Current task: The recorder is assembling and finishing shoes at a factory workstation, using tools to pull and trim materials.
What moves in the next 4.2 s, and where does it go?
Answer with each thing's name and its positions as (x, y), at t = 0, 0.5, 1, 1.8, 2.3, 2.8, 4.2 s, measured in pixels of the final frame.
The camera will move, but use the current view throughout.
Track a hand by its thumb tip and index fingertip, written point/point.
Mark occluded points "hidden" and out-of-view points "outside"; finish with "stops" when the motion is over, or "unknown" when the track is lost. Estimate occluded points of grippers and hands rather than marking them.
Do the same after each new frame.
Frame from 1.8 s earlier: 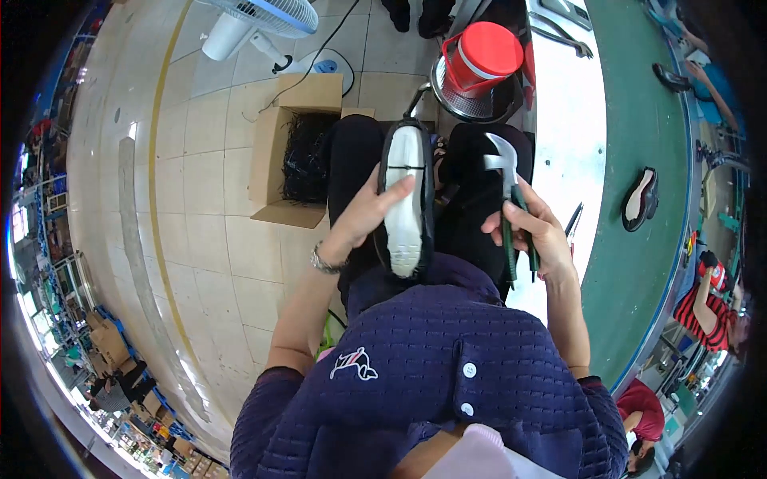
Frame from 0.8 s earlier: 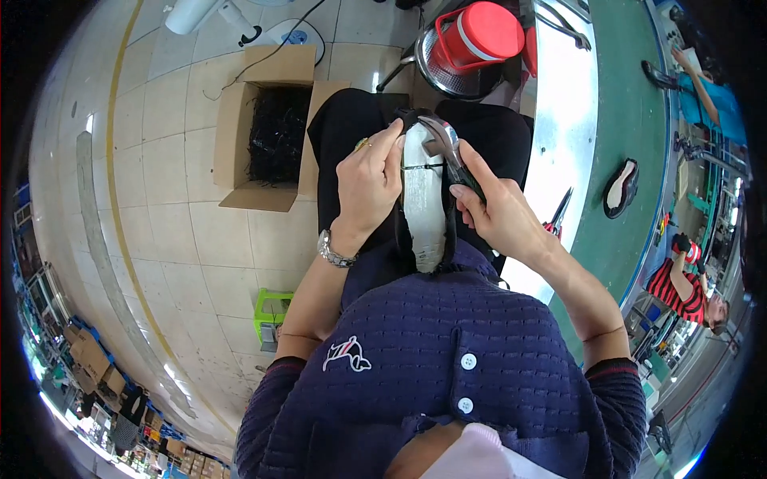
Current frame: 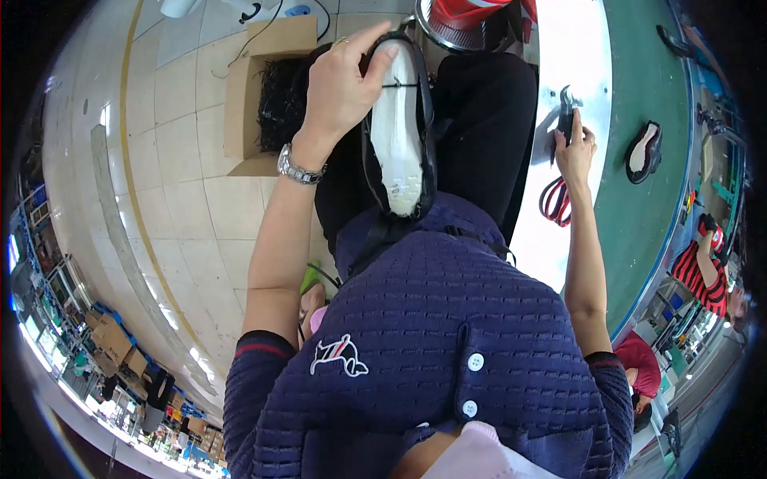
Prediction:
black ankle boot with white insole: (398, 129) (395, 126) (401, 124) (444, 91) (410, 136) (365, 57) (471, 41)
left hand: (393, 50)/(390, 27) (388, 127)/(367, 110) (395, 131)/(386, 102) (476, 165)/(399, 62) (393, 167)/(370, 133) (328, 40)/(329, 21) (482, 48)/(519, 97)
right hand: (561, 130)/(576, 108) (411, 150)/(438, 102) (439, 155)/(444, 111) (461, 174)/(471, 113) (425, 142)/(398, 84) (469, 131)/(481, 45) (488, 223)/(507, 198)

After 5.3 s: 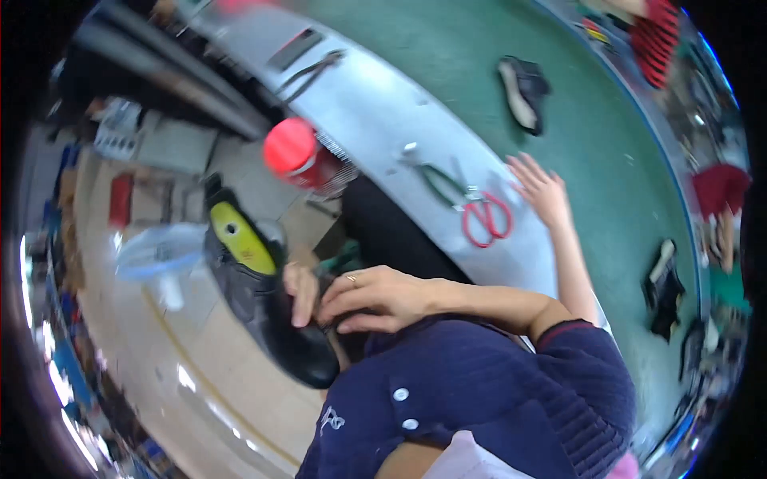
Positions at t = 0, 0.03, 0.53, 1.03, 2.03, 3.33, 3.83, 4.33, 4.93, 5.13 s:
black ankle boot with white insole: (261, 293) (265, 283) (295, 216) (324, 221) (277, 327) (278, 342) (297, 306) (336, 325) (332, 313) (331, 312)
green-handled lasting pliers: (434, 175) (434, 175) (434, 175) (434, 175) (434, 175) (434, 175) (434, 175) (456, 163) (332, 286) (332, 281)
black ankle boot with white insole: (524, 92) (524, 92) (554, 95) (571, 129) (463, 315) hidden hidden hidden hidden hidden
left hand: (259, 264)/(261, 249) (256, 260)/(265, 242) (323, 157)/(367, 134) (393, 114)/(419, 111) (323, 339)/(267, 319) (331, 353)/(283, 350) (312, 334)/(290, 315) (308, 322)/(314, 307) (297, 286)/(282, 277) (295, 287)/(288, 279)
right hand: (348, 327)/(329, 317) (350, 309)/(335, 299) (542, 116)/(555, 110) (573, 157)/(576, 157) (319, 357)/(271, 326) (284, 361)/(267, 345) (301, 279)/(274, 244) (461, 182)/(467, 154) (337, 302)/(325, 265) (330, 295)/(321, 262)

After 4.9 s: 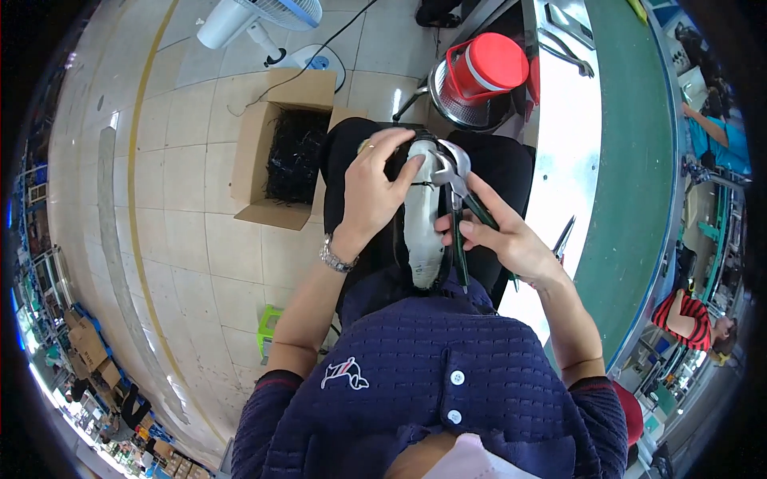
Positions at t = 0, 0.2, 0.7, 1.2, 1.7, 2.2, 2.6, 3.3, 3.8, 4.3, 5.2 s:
black ankle boot with white insole: (422, 216) (422, 214) (424, 218) (426, 214) (419, 215) (420, 212) (425, 208) (422, 201) (412, 212) (414, 210) (408, 196)
green-handled lasting pliers: (459, 198) (457, 192) (463, 192) (455, 144) (438, 138) (467, 120) (453, 111) (456, 105) (447, 120) (448, 113) (426, 104)
left hand: (416, 158)/(403, 132) (406, 155)/(407, 140) (399, 171)/(413, 153) (403, 171)/(416, 152) (398, 167)/(403, 149) (413, 148)/(415, 128) (412, 133)/(412, 124) (403, 128)/(410, 122) (393, 150)/(404, 142) (393, 150)/(406, 135) (401, 126)/(401, 121)
right hand: (467, 220)/(464, 172) (457, 205)/(456, 163) (466, 214)/(463, 165) (460, 175)/(463, 119) (459, 178)/(447, 122) (436, 161)/(438, 130) (435, 141)/(435, 131) (435, 131)/(429, 128) (427, 149)/(418, 138) (428, 143)/(420, 130) (420, 132)/(409, 124)

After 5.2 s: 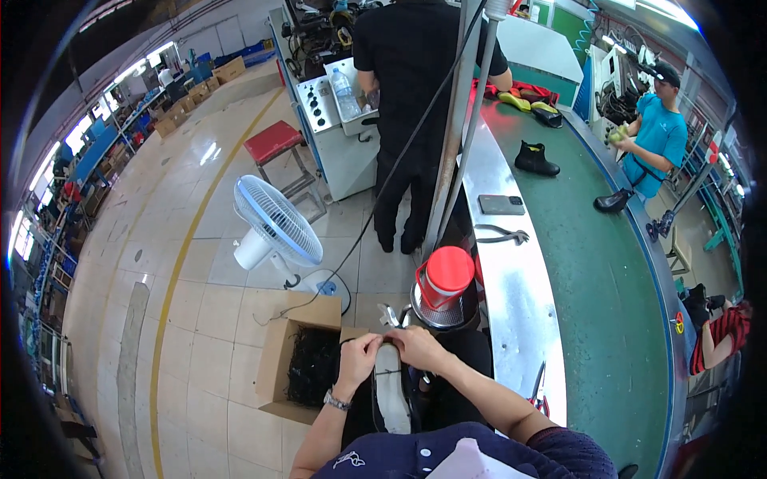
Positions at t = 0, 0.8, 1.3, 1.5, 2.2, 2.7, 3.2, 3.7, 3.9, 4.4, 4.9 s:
black ankle boot with white insole: (393, 388) (399, 389) (399, 398) (399, 397) (380, 391) (382, 382) (510, 291) (522, 275) (517, 266) (548, 266) (548, 266)
green-handled lasting pliers: (395, 322) (519, 357) (511, 353) stops
left hand: (380, 340)/(381, 337) (400, 387)/(389, 368) (398, 371)/(386, 346) (393, 366)/(379, 348) (380, 398)/(362, 379) (370, 398)/(368, 372) (515, 294)/(511, 278) (519, 260)/(521, 267) (508, 252)/(512, 265) (531, 297)/(539, 295) outside
right hand: (395, 343)/(387, 338) (507, 368)/(530, 345) (501, 371)/(517, 346) (500, 372)/(514, 348) (497, 372)/(512, 349) (502, 373)/(512, 353) (507, 370)/(514, 351) (505, 372)/(513, 355) (506, 372)/(513, 354) (507, 372)/(515, 356) (504, 365)/(511, 350)

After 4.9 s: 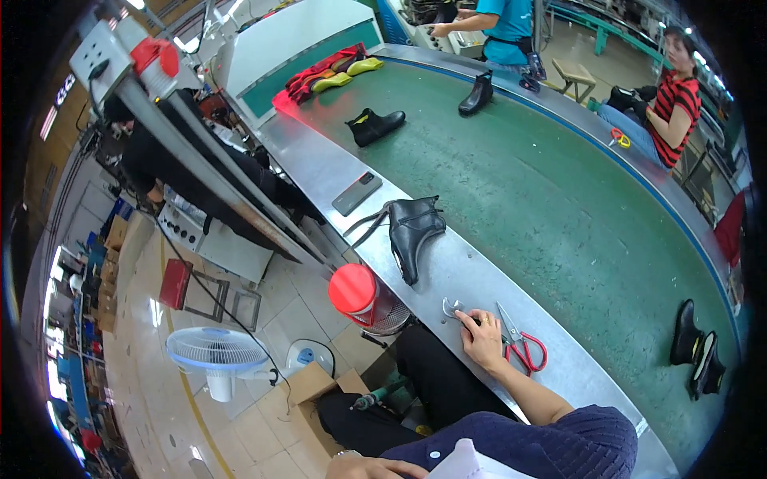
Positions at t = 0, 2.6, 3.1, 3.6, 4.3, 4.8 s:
black ankle boot with white insole: (413, 232) hidden (380, 270) (350, 389) (311, 441) (304, 449)
left hand: outside (413, 265)/(406, 246) (415, 310)/(383, 278) (379, 428)/(325, 388) (361, 451)/(304, 434) (359, 476)/(299, 449)

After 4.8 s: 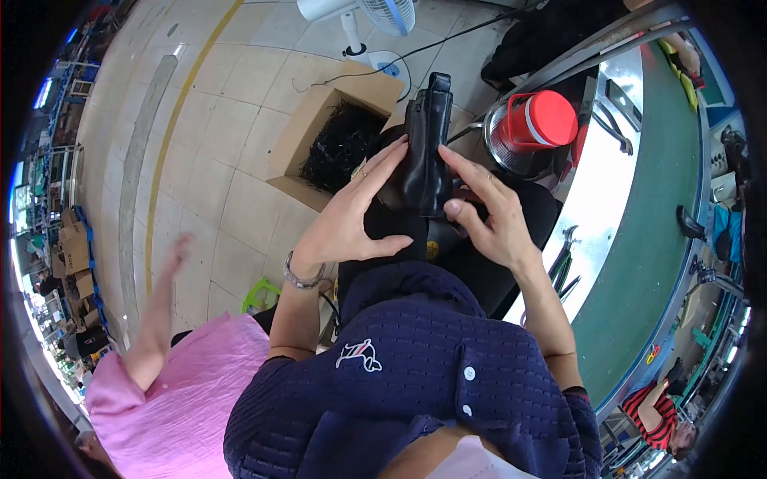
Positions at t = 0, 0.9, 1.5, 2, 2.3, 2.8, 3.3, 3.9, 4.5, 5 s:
black ankle boot with white insole: (422, 153) (413, 157) (440, 221) (452, 224) (455, 225) (457, 223) (459, 223) (441, 226) (439, 220) (450, 214)
green-handled lasting pliers: (563, 259) (571, 256) (574, 255) (487, 207) (497, 199) (497, 199) (514, 143) (507, 157) (543, 238) (569, 252)
left hand: (414, 246)/(413, 145) (402, 182)/(405, 142) (463, 182)/(454, 174) (468, 171)/(464, 151) (462, 165)/(465, 153) (458, 168)/(466, 155) (449, 180)/(472, 163) (439, 168)/(442, 159) (466, 156)/(472, 156) (466, 164)/(475, 146)
right hand: (443, 211)/(448, 148) (542, 218)/(553, 196) (571, 264)/(563, 261) (492, 228)/(498, 196) (492, 218)/(497, 187) (490, 229)/(499, 192) (501, 208)/(515, 160) (474, 198)/(499, 144) (511, 247)/(537, 225) (546, 269)/(567, 262)

